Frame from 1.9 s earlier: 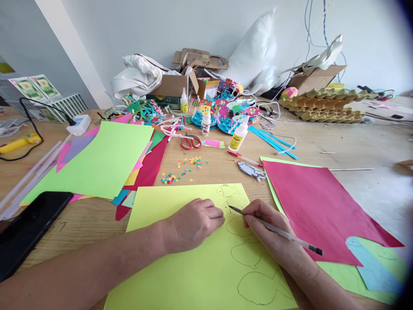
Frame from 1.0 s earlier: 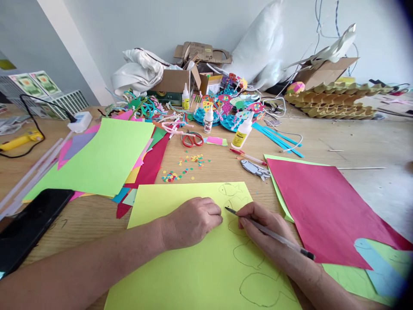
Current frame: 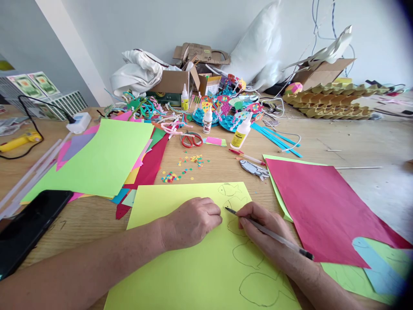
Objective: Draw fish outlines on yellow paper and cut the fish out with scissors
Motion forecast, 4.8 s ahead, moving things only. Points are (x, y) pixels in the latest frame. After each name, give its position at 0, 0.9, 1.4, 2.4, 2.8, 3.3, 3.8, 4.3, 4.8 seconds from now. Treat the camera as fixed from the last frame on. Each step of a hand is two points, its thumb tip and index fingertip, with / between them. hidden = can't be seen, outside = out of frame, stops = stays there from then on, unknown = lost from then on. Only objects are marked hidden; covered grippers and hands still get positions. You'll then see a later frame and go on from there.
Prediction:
clear pen with black ends: (269, 232) (268, 231) (320, 247) (287, 255) (284, 257) (283, 258) (285, 258) (289, 257) (293, 256)
left hand: (216, 221)/(219, 226) (216, 222)/(219, 227) (209, 220)/(217, 225) (222, 245)/(224, 249) (223, 244)/(227, 248) stops
right hand: (242, 219)/(240, 223) (243, 219)/(240, 223) (272, 228)/(269, 224) (256, 236)/(254, 239) (255, 236)/(251, 239) (252, 235)/(250, 240) (255, 236)/(251, 238) (260, 234)/(256, 235) (261, 232)/(258, 232)

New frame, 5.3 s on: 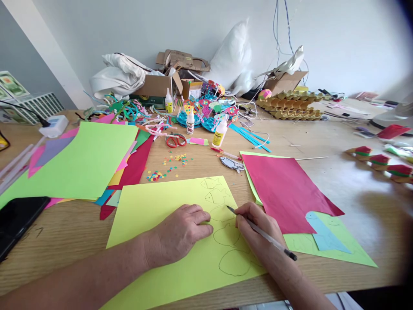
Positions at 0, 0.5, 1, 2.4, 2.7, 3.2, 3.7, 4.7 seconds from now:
clear pen with black ends: (261, 232) (254, 232) stops
right hand: (240, 216)/(237, 217) (231, 219)/(228, 220) stops

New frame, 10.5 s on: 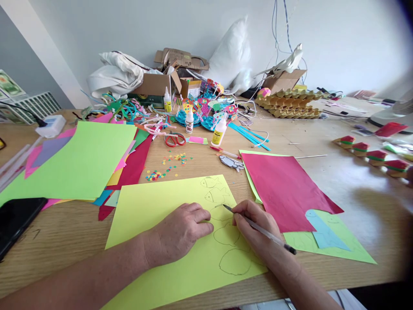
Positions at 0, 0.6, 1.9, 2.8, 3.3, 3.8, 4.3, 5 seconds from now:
clear pen with black ends: (259, 228) (260, 229) (261, 228) (262, 228) (262, 227) (267, 228) (273, 236) (268, 241)
left hand: (204, 228)/(210, 233) (205, 229)/(210, 233) (204, 228)/(210, 234) (204, 228)/(210, 233) (205, 228)/(210, 234) (204, 226)/(210, 232) (203, 226)/(215, 229) (206, 229)/(217, 229)
right hand: (237, 215)/(234, 216) (238, 215)/(235, 215) (239, 215)/(236, 215) (240, 215)/(236, 215) (240, 214)/(237, 215) (241, 217)/(238, 216) (243, 225)/(243, 226) (240, 229)/(239, 233)

